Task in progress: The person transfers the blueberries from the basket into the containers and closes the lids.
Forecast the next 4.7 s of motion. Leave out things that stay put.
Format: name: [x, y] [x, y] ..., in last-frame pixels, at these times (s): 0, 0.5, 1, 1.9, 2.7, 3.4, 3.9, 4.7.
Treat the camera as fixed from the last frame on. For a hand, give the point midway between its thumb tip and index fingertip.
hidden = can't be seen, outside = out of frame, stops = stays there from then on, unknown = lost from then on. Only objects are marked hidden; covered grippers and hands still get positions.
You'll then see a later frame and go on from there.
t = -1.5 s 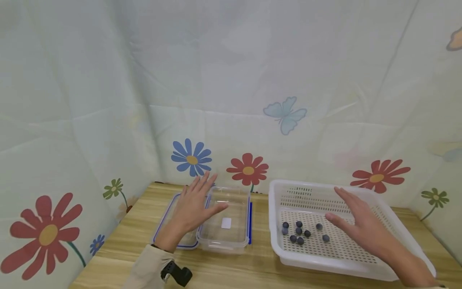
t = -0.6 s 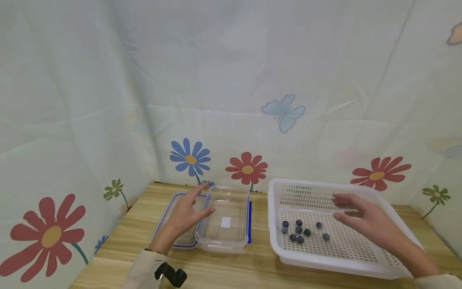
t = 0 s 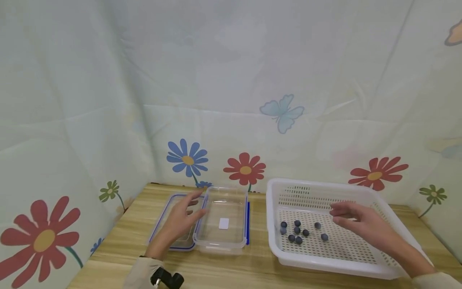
blueberry: [324, 237] [324, 237] [324, 237] [324, 237] [326, 236] [318, 220] [304, 214] [269, 202]
right hand: [324, 212] [319, 217] [316, 227] [315, 234] [316, 234] [310, 222] [297, 215] [263, 203]

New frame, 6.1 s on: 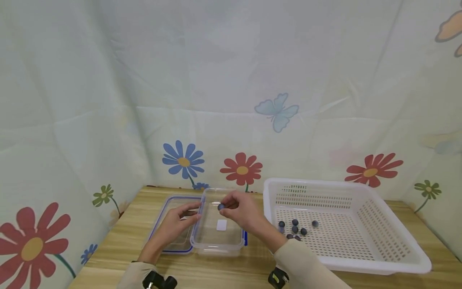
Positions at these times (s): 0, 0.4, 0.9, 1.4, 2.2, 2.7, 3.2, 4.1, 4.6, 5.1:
blueberry: [221, 207] [220, 211] [202, 237] stops
right hand: [217, 207] [216, 210] [218, 209] [228, 202] [256, 195] [273, 193] [288, 194] [302, 198] [308, 197] [314, 191]

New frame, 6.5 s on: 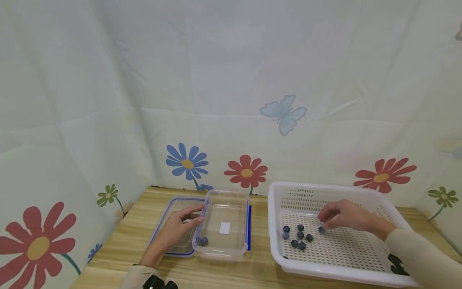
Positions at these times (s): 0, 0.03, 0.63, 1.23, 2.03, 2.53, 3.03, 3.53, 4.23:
blueberry: [321, 230] [321, 230] [321, 230] [321, 229] [308, 208] [291, 204] [267, 199] [245, 200] [233, 209]
right hand: [314, 220] [314, 221] [315, 227] [313, 227] [300, 209] [284, 204] [261, 199] [240, 201] [227, 205]

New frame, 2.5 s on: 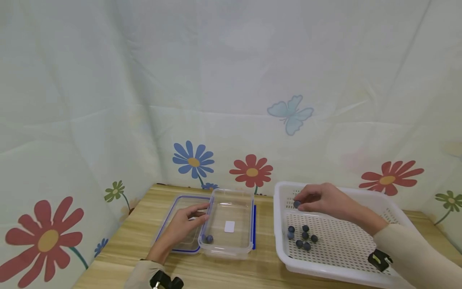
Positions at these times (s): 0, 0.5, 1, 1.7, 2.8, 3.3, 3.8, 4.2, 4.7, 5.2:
blueberry: [297, 204] [273, 198] [251, 199] [238, 207] [241, 231] stops
right hand: [290, 204] [267, 198] [246, 200] [233, 204] [255, 199] [269, 198] [289, 197] [300, 198] [304, 206] [305, 217]

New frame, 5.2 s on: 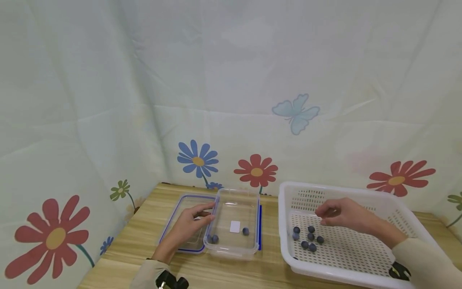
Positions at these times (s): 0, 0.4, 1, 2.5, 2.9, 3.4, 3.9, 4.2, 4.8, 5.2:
blueberry: [320, 239] [320, 239] [320, 239] [313, 221] [308, 211] [293, 201] [272, 198] [258, 198] [246, 253] [246, 253]
right hand: [311, 218] [311, 223] [313, 233] [306, 222] [300, 209] [287, 200] [265, 198] [252, 200] [245, 205] [251, 203]

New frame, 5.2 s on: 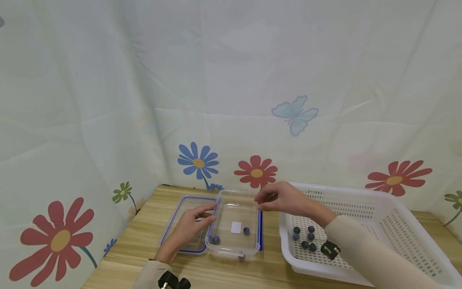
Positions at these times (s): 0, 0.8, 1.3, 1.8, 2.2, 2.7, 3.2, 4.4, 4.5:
blueberry: [311, 229] [311, 229] [311, 229] [311, 229] [311, 229] [311, 229] [311, 229] [309, 222] [308, 220]
right hand: [252, 204] [273, 203] [287, 205] [297, 208] [300, 212] [304, 218] [305, 225] [302, 222] [301, 220]

